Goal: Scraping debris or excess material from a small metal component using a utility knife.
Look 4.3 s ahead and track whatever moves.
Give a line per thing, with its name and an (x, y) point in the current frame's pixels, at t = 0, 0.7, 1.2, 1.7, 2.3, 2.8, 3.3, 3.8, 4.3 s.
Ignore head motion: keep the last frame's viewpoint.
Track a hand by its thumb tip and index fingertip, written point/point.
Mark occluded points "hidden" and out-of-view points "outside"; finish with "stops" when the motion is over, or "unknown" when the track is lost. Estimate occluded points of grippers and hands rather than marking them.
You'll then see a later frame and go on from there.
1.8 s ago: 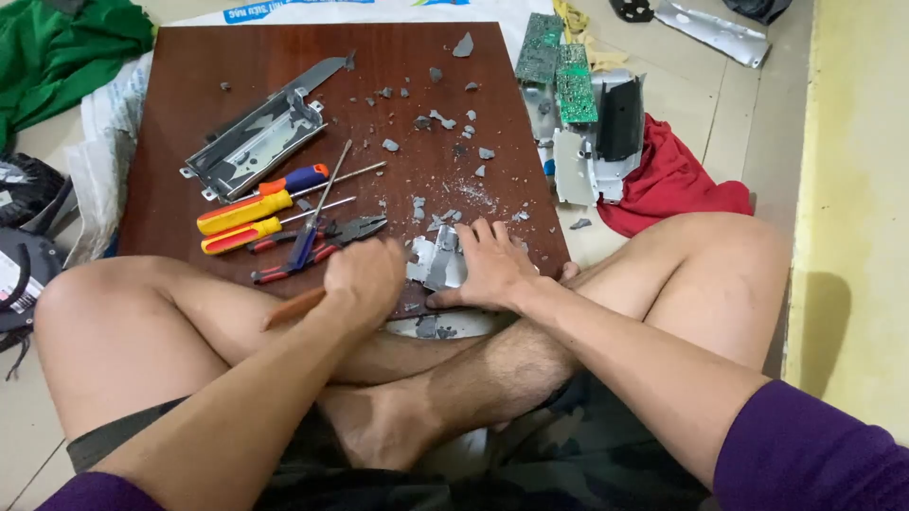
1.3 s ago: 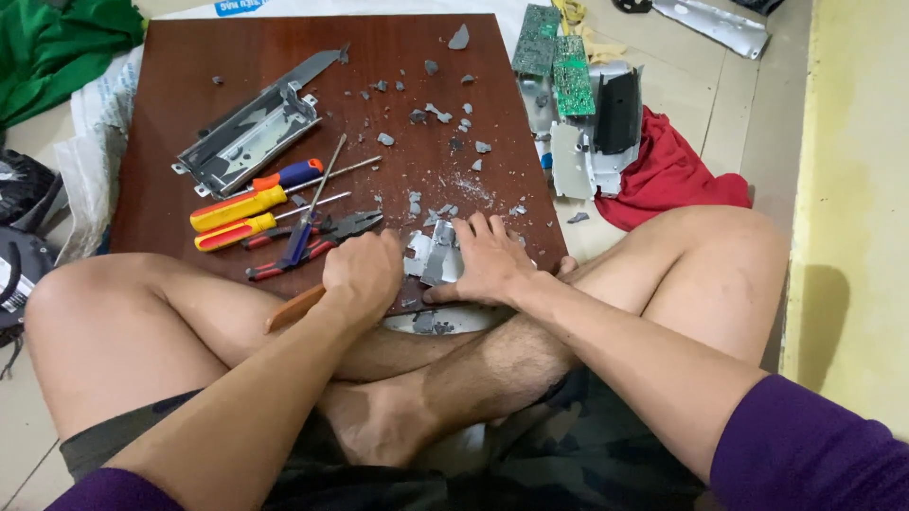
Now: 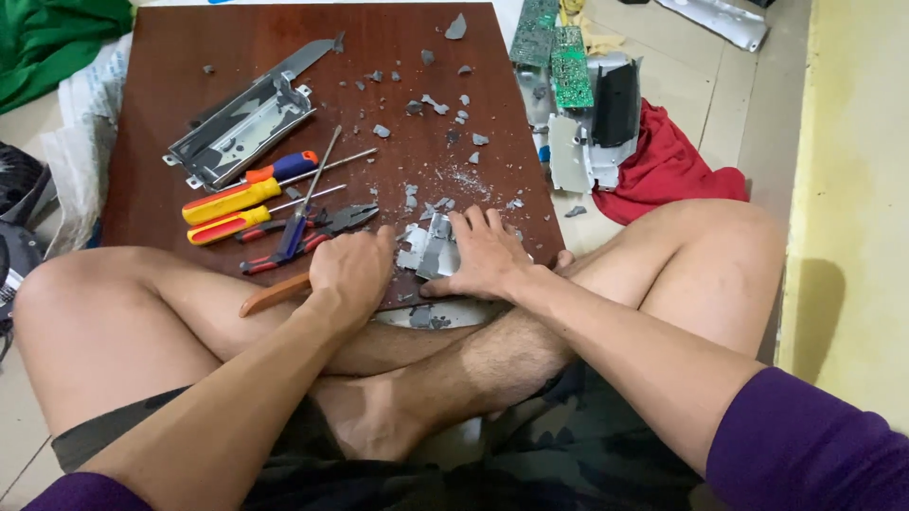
wooden-handled knife: (320, 278) (303, 281) (301, 245) (303, 247) (307, 244) (306, 241) (304, 241) (308, 239) (312, 251)
left hand: (372, 251)/(376, 251) (367, 277)/(373, 259) (380, 266)/(377, 265) (384, 274)/(379, 273) (383, 271)/(380, 271) (386, 274)/(377, 271) (389, 269)/(375, 271) (394, 271)/(378, 267) (389, 263)/(383, 266)
right hand: (418, 291)/(454, 218) (447, 296)/(434, 222) (454, 301)/(423, 228) (473, 292)/(424, 236) (475, 289)/(428, 234) (471, 293)/(426, 234) (460, 298)/(427, 233) (453, 299)/(425, 230) (464, 294)/(430, 221)

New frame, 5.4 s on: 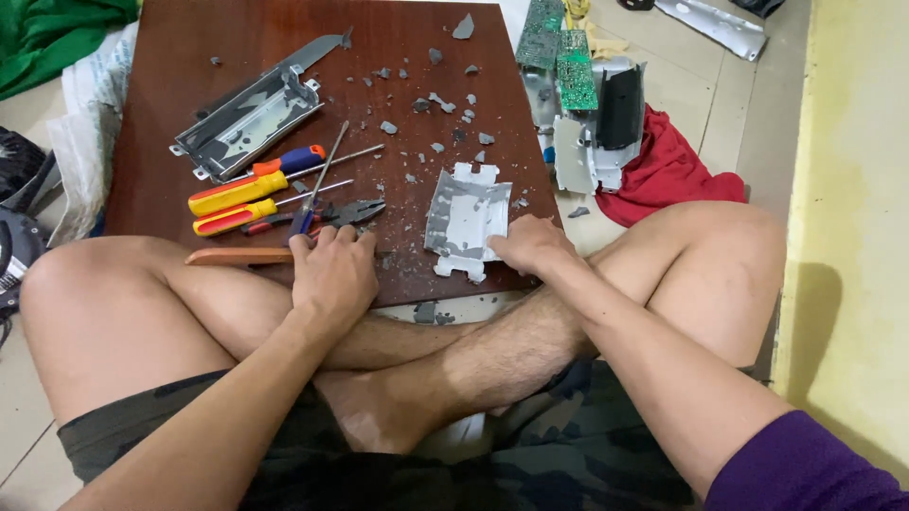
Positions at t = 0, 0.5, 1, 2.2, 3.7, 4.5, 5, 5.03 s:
small bent silver metal casing: (467, 220) (469, 216) (453, 226) (449, 221) (442, 233) stops
wooden-handled knife: (288, 255) (282, 223) (287, 250) (317, 268) stops
blue-handled long screwdriver: (318, 185) (322, 180) (318, 183) (322, 185) (408, 294) (408, 302) (415, 293) (410, 301)
left hand: (364, 257)/(364, 256) (343, 233)/(344, 223) (333, 221)/(320, 208) (315, 218)/(296, 207) (398, 340)/(402, 289) (400, 350)/(403, 304) (406, 338)/(401, 318) (403, 341)/(400, 313)
right hand: (499, 238)/(515, 256) (476, 251)/(516, 213) (467, 248)/(492, 278) (429, 255)/(463, 199) (438, 278)/(451, 188) stops

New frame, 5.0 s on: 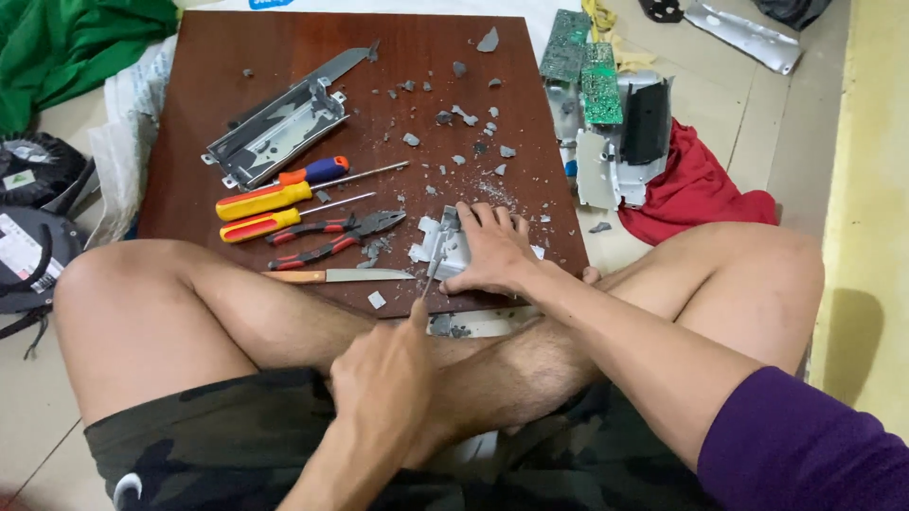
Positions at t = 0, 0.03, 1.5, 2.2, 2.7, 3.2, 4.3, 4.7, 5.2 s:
left hand: (412, 343)/(408, 323) (409, 345)/(407, 318) (399, 340)/(406, 298) (405, 334)/(408, 295) (406, 346)/(410, 304) (437, 412)/(410, 309) (408, 340)/(410, 303) (404, 321)/(403, 303) (412, 329)/(413, 305)

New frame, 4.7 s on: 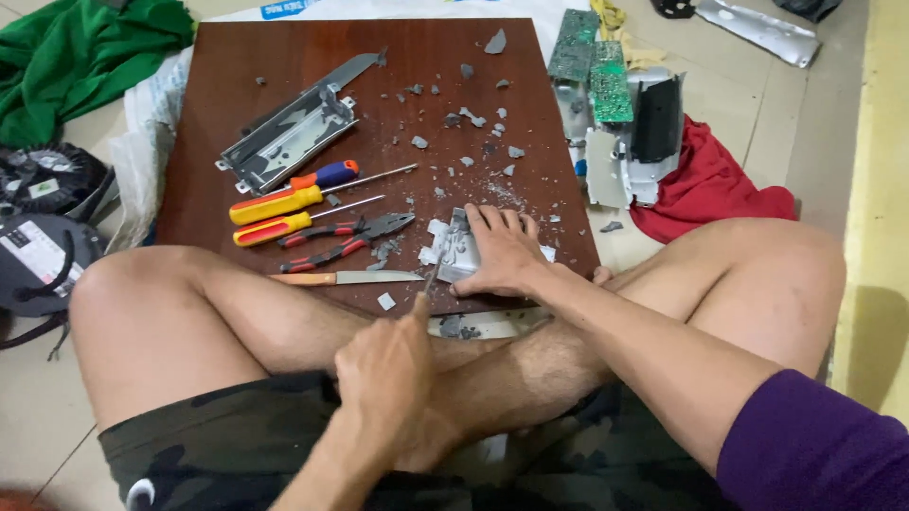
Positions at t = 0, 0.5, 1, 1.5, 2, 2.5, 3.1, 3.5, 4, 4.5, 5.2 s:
small bent silver metal casing: (460, 247) (461, 245) (460, 246) (458, 246) (459, 247) (459, 246) (460, 243) (460, 244) (483, 242) (470, 238) (471, 236)
blue-handled long screwdriver: (425, 297) (431, 299) (434, 301) (432, 285) (432, 284) (430, 285) (440, 269) (436, 279) (419, 268) (454, 302) (471, 293)
left hand: (412, 328)/(410, 310) (419, 335)/(420, 311) (424, 352)/(421, 308) (425, 313)/(414, 321) (417, 318)/(418, 296) (414, 326)/(430, 291) (419, 305)/(438, 273) (421, 319)/(432, 289) (414, 302)/(422, 280) (440, 338)/(450, 315) (463, 325)/(472, 305)
right hand: (457, 295)/(470, 203) (456, 294)/(469, 202) (456, 296)/(469, 203) (455, 295)/(468, 202) (453, 294)/(469, 202) (449, 287)/(468, 206) (446, 286)/(469, 204) (446, 288)/(470, 204) (470, 236)/(515, 193) (504, 243)/(509, 253) (500, 262)/(515, 260)

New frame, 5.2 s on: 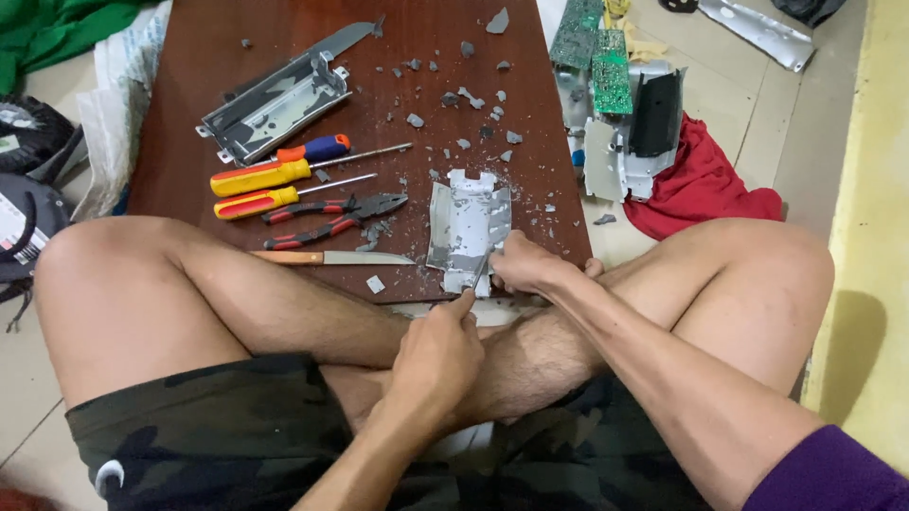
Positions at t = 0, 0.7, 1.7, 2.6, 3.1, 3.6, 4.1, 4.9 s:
small bent silver metal casing: (469, 229) (468, 232) (465, 231) (482, 218) (484, 210) (488, 209) (420, 235) (453, 236)
blue-handled long screwdriver: (472, 290) (472, 283) (472, 274) (497, 246) (500, 234) (505, 230) (504, 207) (467, 262)
left hand: (463, 323)/(471, 301) (477, 329)/(467, 294) (458, 304)/(474, 283) (491, 272)/(497, 260) (494, 261)/(493, 242) (506, 250)/(505, 253) (500, 229)/(498, 229) (455, 293)/(461, 273)
right hand: (498, 257)/(512, 256) (478, 260)/(493, 268) (489, 263)/(508, 261) (489, 262)/(503, 270) (480, 268)/(490, 272) (478, 279)/(486, 278) (446, 295)/(454, 304) (478, 254)/(493, 272)

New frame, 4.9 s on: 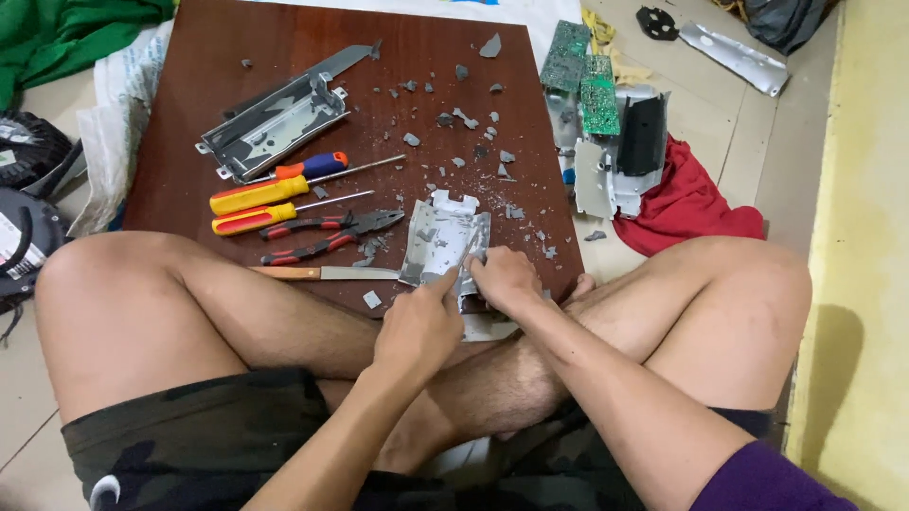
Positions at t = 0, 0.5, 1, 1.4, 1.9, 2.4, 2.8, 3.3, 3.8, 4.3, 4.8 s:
small bent silver metal casing: (446, 243) (452, 236) (452, 237) (452, 237) (461, 229) (472, 231) (452, 239) (448, 250) (447, 248) (459, 272) (460, 266)
blue-handled long screwdriver: (459, 267) (467, 249) (467, 260) (473, 261) (484, 252) (491, 246) (458, 243) (451, 287) (475, 262) (417, 289) (446, 278)
left hand: (447, 297)/(454, 278) (463, 276)/(464, 258) (455, 285)/(465, 269) (474, 290)/(477, 273) (481, 264)/(481, 254) (486, 274)/(486, 268) (462, 266)/(457, 251) (441, 319)/(449, 296) (480, 280)/(480, 272) (406, 314)/(423, 292) (423, 308)/(446, 286)
right hand: (471, 260)/(485, 278) (474, 265)/(485, 279) (473, 262)/(483, 287) (484, 268)/(496, 280) (487, 257)/(498, 269) (504, 281)/(506, 274) (491, 237)/(513, 248) (474, 257)/(489, 275) (488, 262)/(498, 275) (477, 258)/(505, 252) (469, 264)/(498, 255)

